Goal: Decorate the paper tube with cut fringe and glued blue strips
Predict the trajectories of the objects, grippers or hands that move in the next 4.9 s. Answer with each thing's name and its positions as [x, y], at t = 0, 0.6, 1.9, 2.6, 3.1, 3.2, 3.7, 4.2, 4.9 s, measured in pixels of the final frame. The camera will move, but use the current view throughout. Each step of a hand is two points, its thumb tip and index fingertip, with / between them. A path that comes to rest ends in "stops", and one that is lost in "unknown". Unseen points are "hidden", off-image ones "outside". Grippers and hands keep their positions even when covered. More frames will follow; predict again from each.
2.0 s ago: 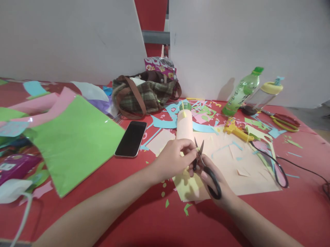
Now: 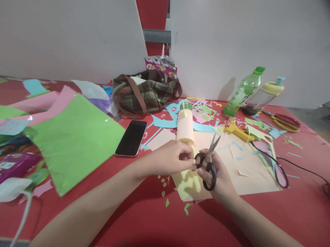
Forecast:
black-handled scissors: [208, 159] [210, 161] [200, 163] [199, 162] [198, 163] [197, 163] [197, 164] [196, 168] [205, 164]
tiny yellow paper cutout: [194, 162] [196, 169] [197, 151] [197, 150] [195, 151] [193, 152] [190, 152] [189, 154] [192, 173]
left hand: [192, 163]/[189, 170] [191, 170]/[191, 178] [194, 151]/[194, 158] [195, 152]/[196, 158] [191, 152]/[192, 160] [189, 152]/[190, 160] [188, 153]/[184, 161] [186, 157]/[187, 164] [186, 175]/[185, 180]
right hand: [199, 169]/[202, 154] [197, 168]/[203, 155] [199, 175]/[192, 162] [199, 173]/[193, 162] [196, 176]/[193, 163] [195, 176]/[192, 163] [196, 174]/[191, 162] [195, 180]/[189, 166] [193, 172]/[197, 158]

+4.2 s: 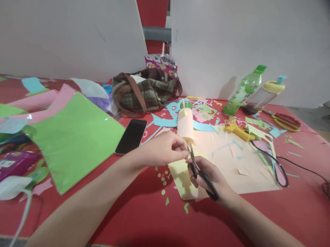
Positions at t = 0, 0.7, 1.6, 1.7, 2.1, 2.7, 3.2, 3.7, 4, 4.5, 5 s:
black-handled scissors: [196, 167] [205, 163] [210, 157] [204, 158] [199, 161] [200, 161] [200, 160] [200, 160] [212, 157] [211, 159] [218, 157]
tiny yellow paper cutout: [189, 153] [192, 171] [198, 162] [198, 157] [196, 150] [197, 150] [198, 149] [196, 150] [196, 163] [197, 167] [203, 160]
left hand: [186, 156]/[187, 163] [186, 174]/[185, 179] [196, 163]/[194, 170] [195, 157]/[194, 165] [192, 150]/[193, 158] [193, 150]/[193, 158] [195, 150]/[196, 157] [193, 150]/[191, 158] [191, 165]/[188, 173] [194, 168]/[192, 176] [203, 161]/[198, 169]
right hand: [195, 179]/[189, 164] [192, 171]/[197, 157] [198, 164]/[204, 152] [197, 166]/[199, 153] [197, 173]/[196, 162] [197, 174]/[197, 164] [198, 171]/[198, 163] [196, 170]/[198, 161] [199, 165]/[206, 153] [198, 166]/[206, 154] [204, 160]/[213, 151]

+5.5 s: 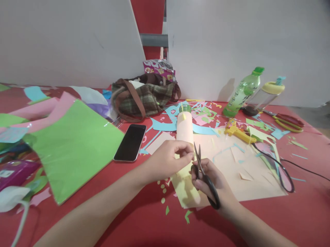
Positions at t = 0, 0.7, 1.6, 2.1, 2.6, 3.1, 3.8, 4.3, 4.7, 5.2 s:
black-handled scissors: [200, 169] [198, 170] [196, 170] [195, 173] [198, 169] [209, 168] [213, 165] [206, 166] [201, 170] [200, 168]
tiny yellow paper cutout: [194, 154] [194, 158] [192, 158] [189, 157] [187, 161] [194, 178] [199, 171] [195, 156] [197, 155] [198, 156]
left hand: [193, 156]/[191, 164] [190, 159]/[191, 167] [188, 158]/[189, 167] [184, 160]/[183, 168] [184, 161]/[181, 169] [187, 179]/[188, 187] [198, 173]/[194, 181] [194, 157]/[194, 167] stops
right hand: [195, 181]/[197, 168] [194, 185]/[197, 174] [192, 183]/[194, 172] [189, 184]/[192, 173] [191, 178]/[196, 168] [195, 177]/[202, 163] [200, 172]/[208, 159] [199, 177]/[199, 163] [195, 184]/[196, 170] [195, 182]/[197, 171]

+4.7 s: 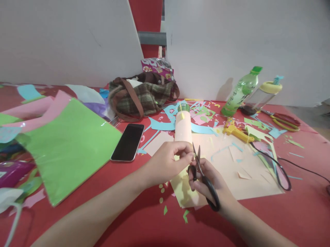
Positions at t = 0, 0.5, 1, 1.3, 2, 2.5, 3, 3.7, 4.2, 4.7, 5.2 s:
black-handled scissors: [199, 169] [199, 167] [198, 167] [197, 168] [195, 171] [206, 164] [210, 162] [198, 166] [195, 169] stops
tiny yellow paper cutout: [195, 154] [196, 155] [195, 154] [193, 155] [190, 156] [193, 173] [195, 172] [192, 156] [190, 157] [190, 155] [192, 154]
left hand: [192, 156]/[193, 164] [194, 156]/[194, 166] [192, 155]/[194, 164] [191, 157]/[192, 165] [187, 157]/[185, 166] [189, 172]/[184, 182] [190, 175]/[188, 181] [191, 159]/[188, 168] [189, 158]/[187, 167] [187, 157]/[188, 167] [189, 156]/[190, 166]
right hand: [193, 183]/[194, 170] [193, 181]/[195, 170] [192, 180]/[194, 170] [191, 181]/[194, 170] [188, 181]/[191, 172] [195, 173]/[201, 159] [197, 171]/[205, 158] [198, 178]/[193, 166] [195, 184]/[191, 170] [195, 183]/[191, 169] [196, 181]/[192, 169]

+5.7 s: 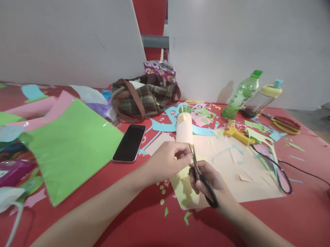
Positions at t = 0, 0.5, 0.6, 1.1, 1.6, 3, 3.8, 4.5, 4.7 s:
black-handled scissors: [196, 169] [198, 168] [203, 163] [213, 161] [208, 162] [200, 166] [198, 168] [192, 176] [197, 170]
tiny yellow paper cutout: [192, 156] [191, 155] [192, 155] [196, 167] [195, 169] [160, 178] hidden hidden hidden
left hand: [190, 158]/[188, 167] [190, 156]/[187, 166] [191, 156]/[189, 166] [196, 170]/[192, 178] [195, 172]/[191, 177] [159, 174]/[159, 180] [178, 176]/[176, 181] [178, 183]/[185, 181] [176, 179]/[182, 182]
right hand: [196, 182]/[192, 169] [197, 175]/[196, 169] [201, 172]/[200, 162] [200, 168]/[209, 157] [198, 172]/[205, 158] [191, 176]/[195, 163] [193, 173]/[195, 162] [190, 181]/[189, 169] [193, 174]/[194, 164]

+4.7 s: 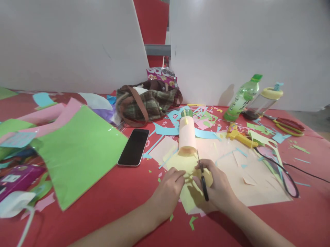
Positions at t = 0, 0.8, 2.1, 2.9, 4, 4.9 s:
black-handled scissors: [202, 173] [205, 173] [212, 178] [213, 171] [210, 173] [207, 174]
yellow paper strip: [188, 178] [189, 176] [191, 179] [192, 175] [200, 175] [198, 175]
left hand: [180, 183]/[187, 186] [186, 181]/[188, 185] [188, 181]/[183, 180] [189, 182]/[184, 180] [193, 183]/[193, 189] [195, 183]/[195, 191]
right hand: [197, 177]/[198, 168] [197, 181]/[197, 169] [200, 187]/[199, 169] [201, 176]/[205, 165] [198, 177]/[206, 168] [194, 182]/[202, 170]

